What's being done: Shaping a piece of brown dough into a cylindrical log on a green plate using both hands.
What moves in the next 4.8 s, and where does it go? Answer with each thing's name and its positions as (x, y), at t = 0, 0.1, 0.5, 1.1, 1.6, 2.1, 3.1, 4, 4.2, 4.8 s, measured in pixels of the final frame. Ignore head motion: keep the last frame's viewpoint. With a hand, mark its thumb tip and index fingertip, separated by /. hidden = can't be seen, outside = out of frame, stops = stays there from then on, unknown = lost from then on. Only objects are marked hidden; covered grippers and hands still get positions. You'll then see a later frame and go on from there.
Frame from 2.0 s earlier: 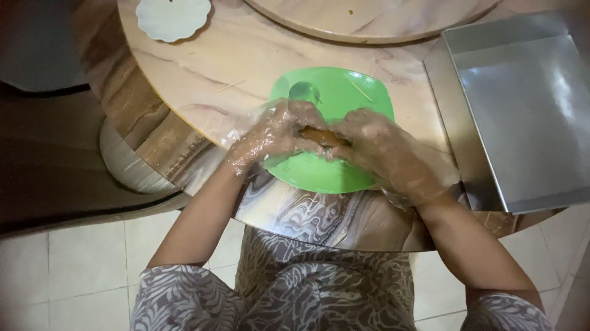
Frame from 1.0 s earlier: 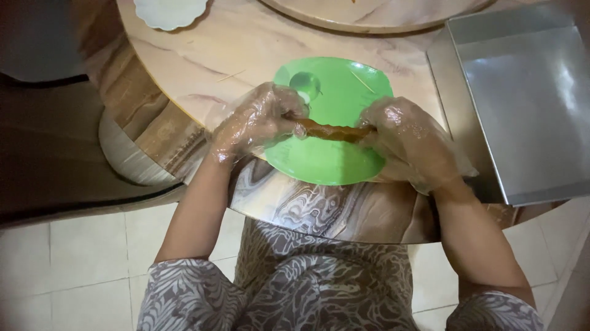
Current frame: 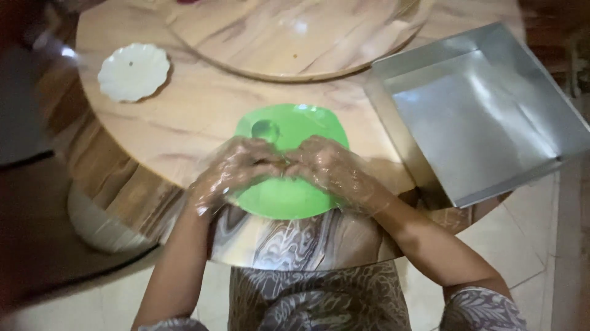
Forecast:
brown dough log: (284, 163) (292, 167) (288, 168) (296, 170) (293, 165) (296, 169) (287, 165) (291, 169) (295, 169) (295, 163)
left hand: (289, 181)/(287, 168) (282, 172)/(275, 168) (286, 170)/(276, 166) (291, 178)/(286, 168) (295, 176)/(295, 166) (300, 180)/(293, 167) (287, 172)/(285, 152) (271, 182)/(273, 162) (267, 185)/(265, 162) (293, 179)/(288, 158)
right hand: (286, 169)/(290, 161) (300, 168)/(304, 161) (295, 170)/(303, 167) (315, 178)/(314, 165) (299, 177)/(300, 168) (297, 177)/(296, 166) (297, 182)/(300, 158) (321, 184)/(320, 163) (321, 179)/(321, 160) (304, 178)/(310, 158)

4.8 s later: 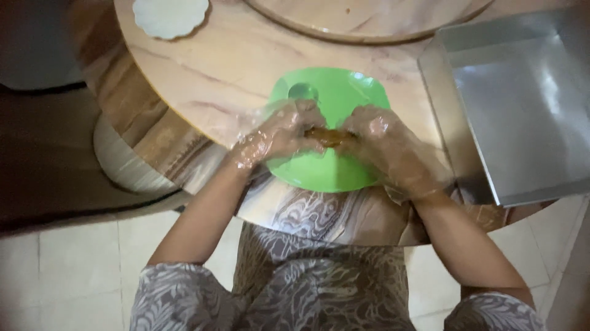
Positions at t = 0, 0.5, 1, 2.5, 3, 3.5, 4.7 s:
brown dough log: (329, 137) (328, 141) (315, 137) (323, 139) (325, 139) (339, 146) (328, 137)
left hand: (325, 153)/(323, 130) (318, 160)/(338, 130) (321, 161)/(324, 146) (321, 156)/(330, 132) (320, 155)/(332, 137) (323, 150)/(325, 140) (335, 159)/(346, 137)
right hand: (337, 154)/(346, 134) (317, 161)/(320, 116) (317, 158)/(324, 133) (325, 150)/(335, 141) (329, 142)/(337, 139) (362, 124)/(380, 92) (326, 152)/(325, 106)

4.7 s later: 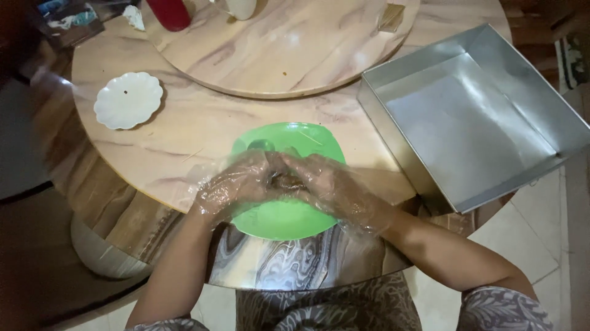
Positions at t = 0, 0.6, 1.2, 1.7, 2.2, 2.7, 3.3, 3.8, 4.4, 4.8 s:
brown dough log: (287, 181) (280, 182) (282, 182) (277, 183) (290, 185) (282, 183) (288, 184) (284, 183) (289, 185) (272, 185)
left hand: (296, 201)/(303, 177) (288, 198)/(299, 168) (285, 196)/(291, 174) (298, 201)/(283, 179) (282, 195)/(289, 182) (283, 205)/(293, 183) (268, 203)/(284, 174) (278, 195)/(272, 183) (284, 194)/(283, 183) (246, 194)/(258, 177)
right hand: (289, 195)/(278, 153) (292, 195)/(278, 153) (303, 190)/(291, 166) (292, 183)/(278, 159) (288, 200)/(283, 164) (289, 192)/(295, 183) (303, 192)/(301, 181) (297, 191)/(295, 178) (291, 200)/(297, 179) (289, 194)/(293, 180)

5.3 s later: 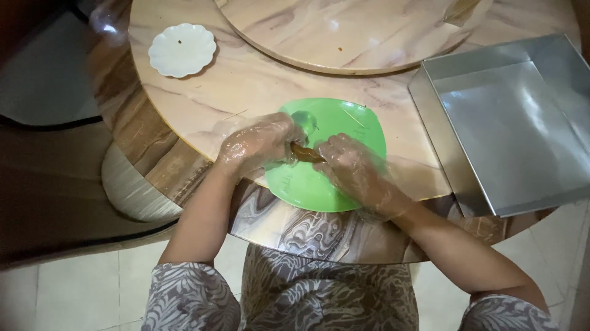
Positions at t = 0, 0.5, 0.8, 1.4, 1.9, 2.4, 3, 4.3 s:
brown dough log: (307, 154) (326, 157) (327, 151) (338, 158) (346, 159) (349, 159) (325, 156) (307, 153)
left hand: (289, 157)/(297, 142) (317, 173)/(322, 150) (327, 174)/(333, 160) (340, 172)/(339, 139) (346, 172)/(346, 151) (349, 172)/(346, 159) (305, 164)/(311, 143) (293, 157)/(307, 143)
right hand: (311, 167)/(322, 153) (332, 167)/(338, 156) (335, 159)/(335, 158) (348, 167)/(351, 153) (361, 175)/(362, 159) (354, 166)/(359, 164) (346, 161)/(348, 154) (319, 170)/(319, 141)

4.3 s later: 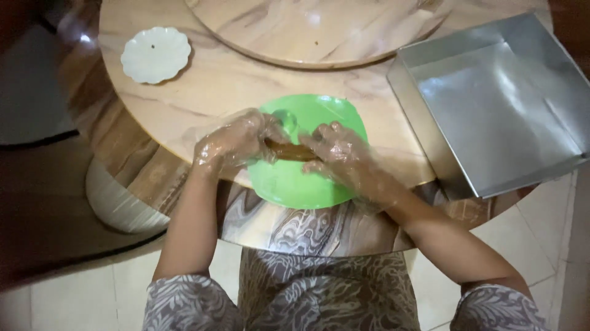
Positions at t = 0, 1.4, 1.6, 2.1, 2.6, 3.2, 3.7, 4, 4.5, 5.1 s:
brown dough log: (292, 152) (298, 152) (303, 152) (304, 152) (302, 152) (305, 152) (312, 152) (311, 153) (305, 153) (305, 154)
left hand: (277, 157)/(290, 141) (289, 164)/(306, 135) (286, 161)/(300, 139) (281, 159)/(297, 135) (286, 166)/(304, 144) (291, 155)/(296, 150) (309, 163)/(311, 148) (304, 164)/(307, 149) (293, 160)/(301, 140) (291, 148)/(296, 143)
right hand: (306, 167)/(304, 138) (309, 165)/(313, 142) (317, 170)/(318, 143) (319, 158)/(313, 139) (318, 164)/(308, 144) (322, 151)/(315, 141) (323, 165)/(316, 140) (322, 164)/(323, 146) (326, 159)/(324, 147) (323, 164)/(319, 149)

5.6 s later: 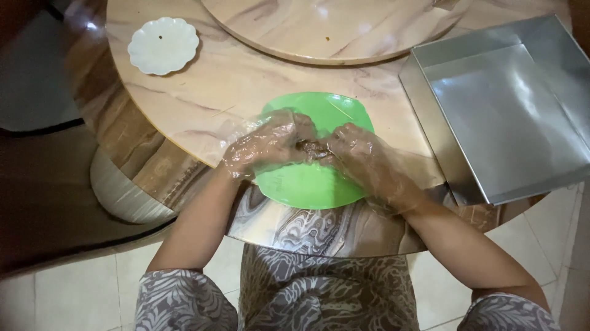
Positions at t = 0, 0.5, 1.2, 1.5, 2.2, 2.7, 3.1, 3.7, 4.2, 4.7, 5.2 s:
brown dough log: (313, 147) (312, 148) (319, 150) (320, 147) (319, 145) (307, 139) (311, 142) (315, 139) (323, 141) (326, 137) (319, 142)
left hand: (315, 158)/(315, 133) (286, 152)/(300, 128) (291, 157)/(298, 139) (296, 152)/(302, 135) (294, 151)/(300, 132) (310, 150)/(314, 135) (320, 156)/(327, 133) (322, 148)/(328, 128) (299, 149)/(310, 130) (296, 145)/(304, 136) (320, 156)/(321, 136)
right hand: (322, 158)/(327, 145) (340, 161)/(334, 141) (507, 27)/outside (374, 104)/(366, 83) (341, 151)/(341, 132) (327, 156)/(325, 147) (323, 149)/(323, 144) (329, 143)/(328, 136) (357, 154)/(352, 136) (354, 139)/(354, 136) (330, 165)/(333, 136)

